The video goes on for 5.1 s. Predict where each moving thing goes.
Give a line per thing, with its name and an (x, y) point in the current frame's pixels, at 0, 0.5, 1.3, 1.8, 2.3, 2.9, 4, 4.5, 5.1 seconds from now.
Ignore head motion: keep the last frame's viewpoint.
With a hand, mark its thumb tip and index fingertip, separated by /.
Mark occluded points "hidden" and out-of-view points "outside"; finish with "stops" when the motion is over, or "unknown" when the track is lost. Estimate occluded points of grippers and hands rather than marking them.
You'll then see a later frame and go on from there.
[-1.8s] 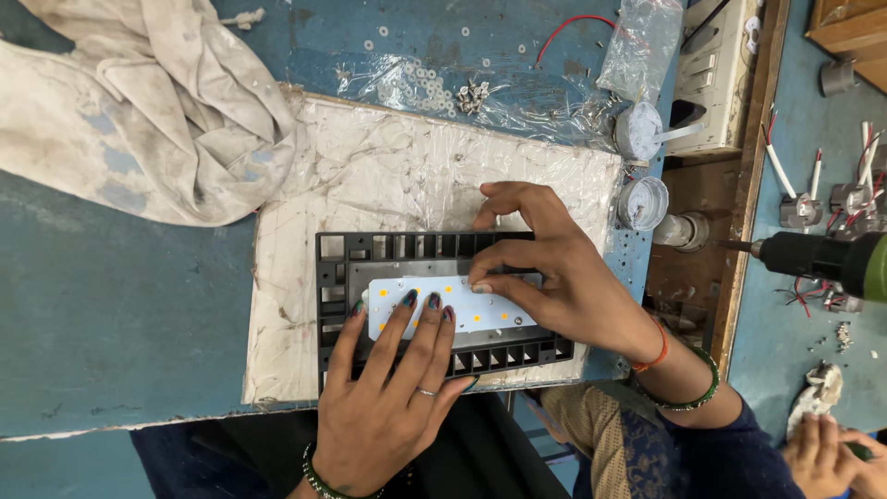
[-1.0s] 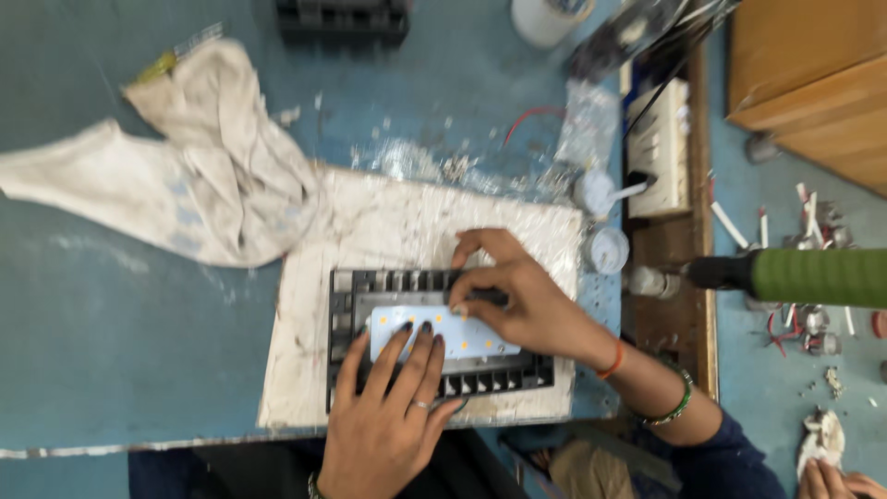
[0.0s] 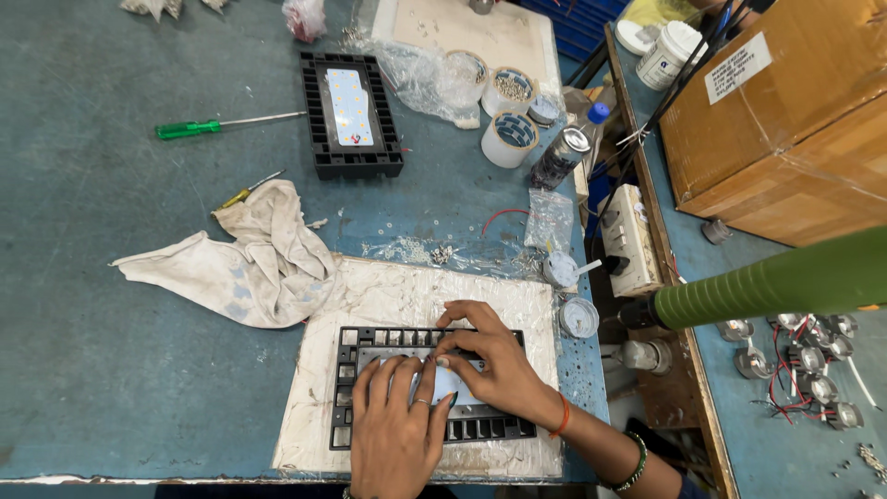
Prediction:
green electric screwdriver: (790, 283) (790, 283) (790, 283) (790, 283) (790, 283) (790, 283) (790, 283) (790, 283) (695, 311)
small screw with washer: (435, 358) (445, 369) (440, 396) (450, 390) (455, 352) (450, 354) (451, 355) (454, 364) (454, 364)
left hand: (447, 399)/(430, 363) (433, 387)/(434, 367) (433, 409)/(438, 389) (436, 410)/(443, 387) (462, 429)/(434, 374) (461, 436)/(430, 372) (461, 433)/(436, 367) stops
right hand: (443, 364)/(442, 359) (448, 374)/(451, 372) (465, 406)/(448, 403) (468, 399)/(461, 389) (463, 356)/(459, 348) (458, 363)/(454, 350) (481, 372)/(453, 355) (772, 294)/(758, 248) (710, 377)/(617, 316)

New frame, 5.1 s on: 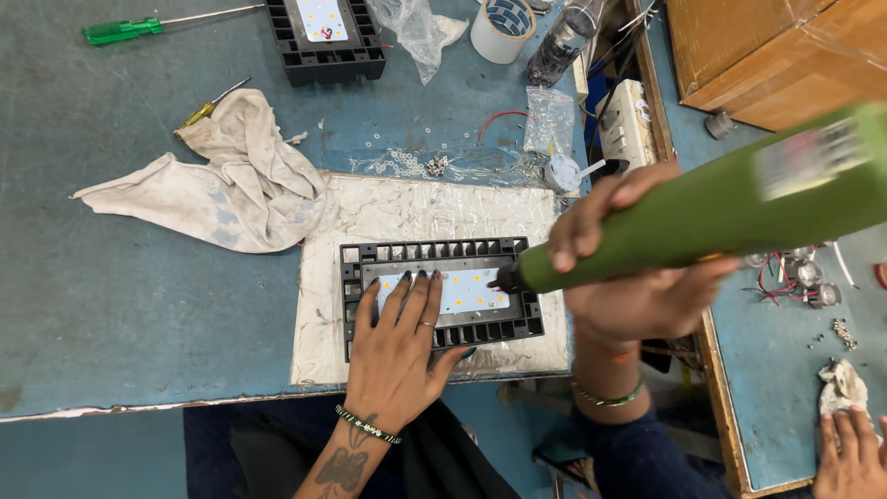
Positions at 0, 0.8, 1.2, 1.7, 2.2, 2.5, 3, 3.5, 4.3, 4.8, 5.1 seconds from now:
green electric screwdriver: (707, 211) (641, 243) (635, 235) (618, 225) (605, 216) (588, 211) (654, 201) (809, 161) (828, 168) stops
left hand: (465, 349)/(431, 276) (467, 343)/(437, 274) (467, 343)/(438, 274) (467, 344)/(438, 275) (470, 343)/(437, 273) (470, 344)/(434, 274) (467, 346)/(432, 275) (452, 346)/(435, 290) (337, 272)/(333, 247) (420, 164)/(431, 157) (428, 161)/(435, 158)
right hand: (742, 269)/(638, 211) (648, 283)/(567, 230) (637, 277)/(557, 221) (620, 265)/(546, 216) (609, 259)/(533, 214) (586, 257)/(515, 216) (663, 245)/(571, 202) (775, 208)/(856, 179) (472, 132)/(466, 131) (472, 137)/(472, 131) (485, 149)/(484, 140)

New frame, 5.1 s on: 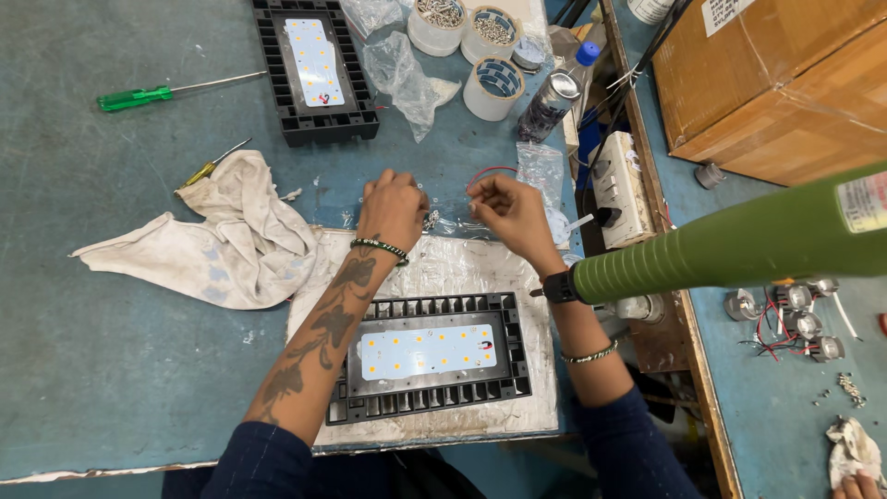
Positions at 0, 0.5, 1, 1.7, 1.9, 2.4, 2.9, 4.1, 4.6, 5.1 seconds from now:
small screw with washer: hidden (429, 204) (411, 279) (404, 299) (405, 302) (407, 312) (409, 318) (407, 325) stops
left hand: (418, 214)/(425, 211) (414, 196)/(415, 192) (392, 285)/(399, 273) (389, 307)/(392, 294) (389, 310)/(390, 302) (388, 321)/(385, 312) (394, 328)/(393, 309) (400, 336)/(398, 331) (395, 342)/(401, 333) (394, 351)/(401, 334)
right hand: (470, 204)/(470, 195) (477, 210)/(472, 201) (420, 275)/(414, 267) (415, 298)/(407, 294) (416, 302)/(408, 298) (420, 312)/(410, 307) (423, 317)/(412, 310) (422, 331)/(419, 321) stops

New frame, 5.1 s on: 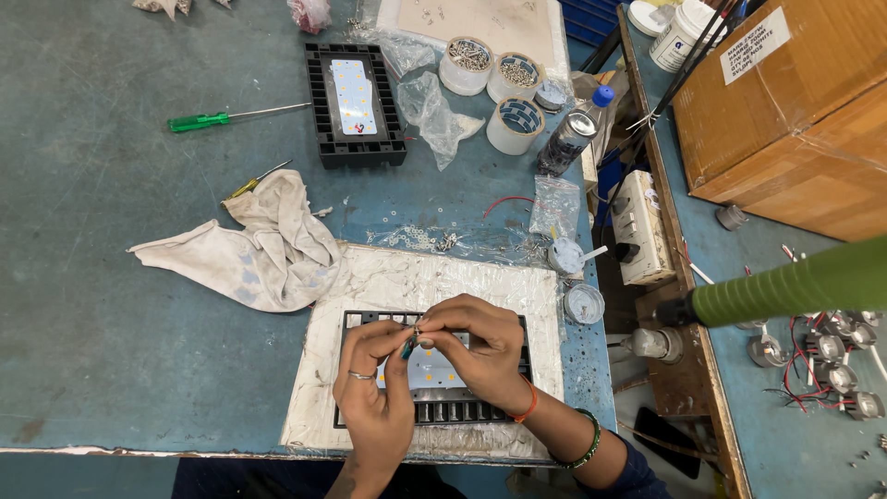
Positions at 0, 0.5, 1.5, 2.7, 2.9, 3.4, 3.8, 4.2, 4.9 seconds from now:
green electric screwdriver: (797, 286) (797, 286) (797, 286) (797, 286) (797, 286) (797, 286) (797, 286) (733, 299) (545, 380)
small screw with washer: (417, 330) (417, 327) (457, 362) (433, 379) stops
left hand: (400, 349)/(407, 333) (407, 355)/(411, 321) (407, 385)/(399, 354) (428, 431)/(416, 384) (429, 430)/(418, 386) (430, 423)/(425, 385) stops
right hand: (423, 334)/(424, 324) (424, 330)/(427, 319) (468, 362)/(460, 356) (443, 378)/(440, 371) (443, 378)/(440, 369) (445, 376)/(435, 370) (593, 314)/(575, 286) outside/(787, 259) (653, 455)/(577, 351)

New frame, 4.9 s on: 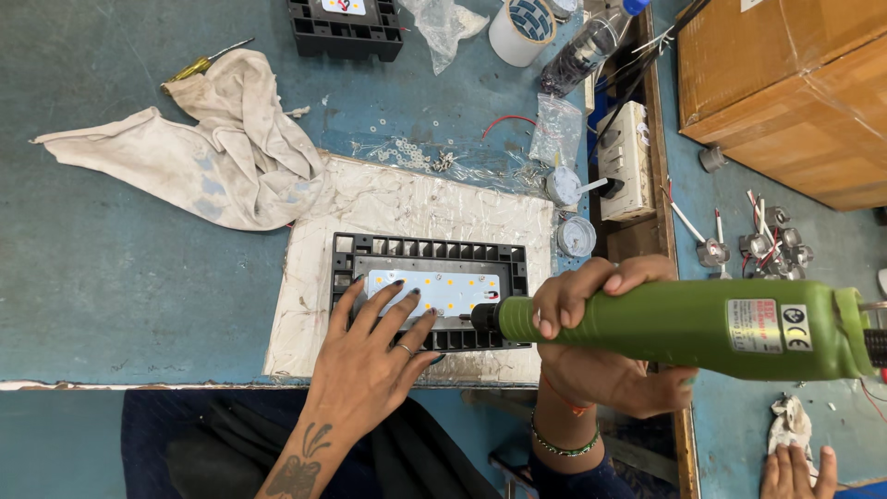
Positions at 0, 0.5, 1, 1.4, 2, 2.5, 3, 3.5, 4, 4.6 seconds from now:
green electric screwdriver: (686, 326) (692, 343) (667, 331) (662, 329) (654, 325) (643, 316) (637, 315) (735, 279) (809, 211) (809, 211)
left hand: (434, 356)/(431, 314) (435, 357)/(430, 317) (436, 356)/(428, 319) (435, 355)/(431, 315) (435, 357)/(431, 317) (435, 355)/(426, 303) (436, 356)/(426, 302) (435, 352)/(421, 302) (372, 274)/(373, 242) (376, 165)/(386, 156)
right hand: (706, 391)/(620, 288) (729, 399)/(631, 310) (692, 395)/(614, 294) (687, 392)/(608, 287) (668, 391)/(589, 289) (652, 370)/(572, 283) (647, 366)/(564, 285) (794, 335)/(684, 263) (695, 266)/(735, 249) (439, 194)/(435, 186)

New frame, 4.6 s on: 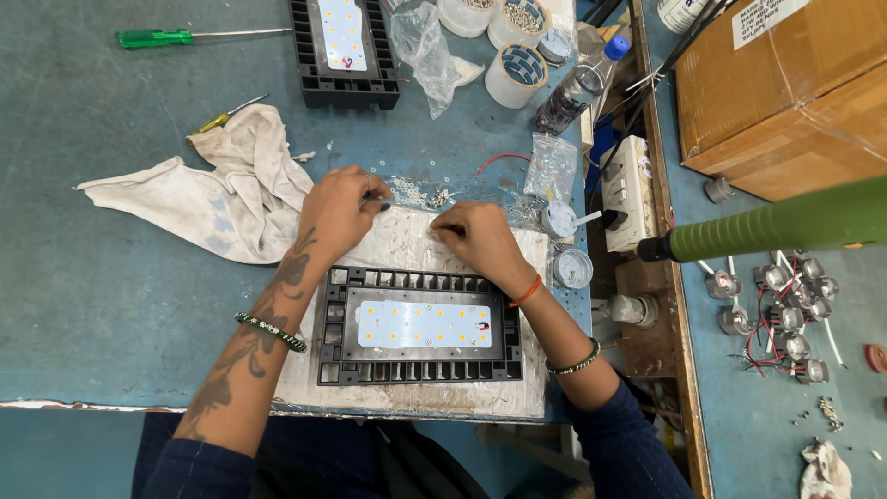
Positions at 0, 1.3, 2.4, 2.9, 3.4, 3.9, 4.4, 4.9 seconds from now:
small screw with washer: hidden (444, 246) (379, 294) stops
left hand: (377, 203)/(386, 196) (311, 296)/(320, 279) (362, 296)/(368, 280) (360, 289)/(373, 282) (360, 292)/(371, 284) (369, 300)/(371, 282) (383, 319)/(377, 284) (381, 320)/(377, 286)
right hand: (433, 229)/(430, 222) (448, 242)/(444, 232) (386, 293)/(380, 282) (389, 290)/(382, 287) (386, 292)/(380, 281) (388, 291)/(377, 272) (398, 281)/(388, 270) (393, 288)/(385, 281)

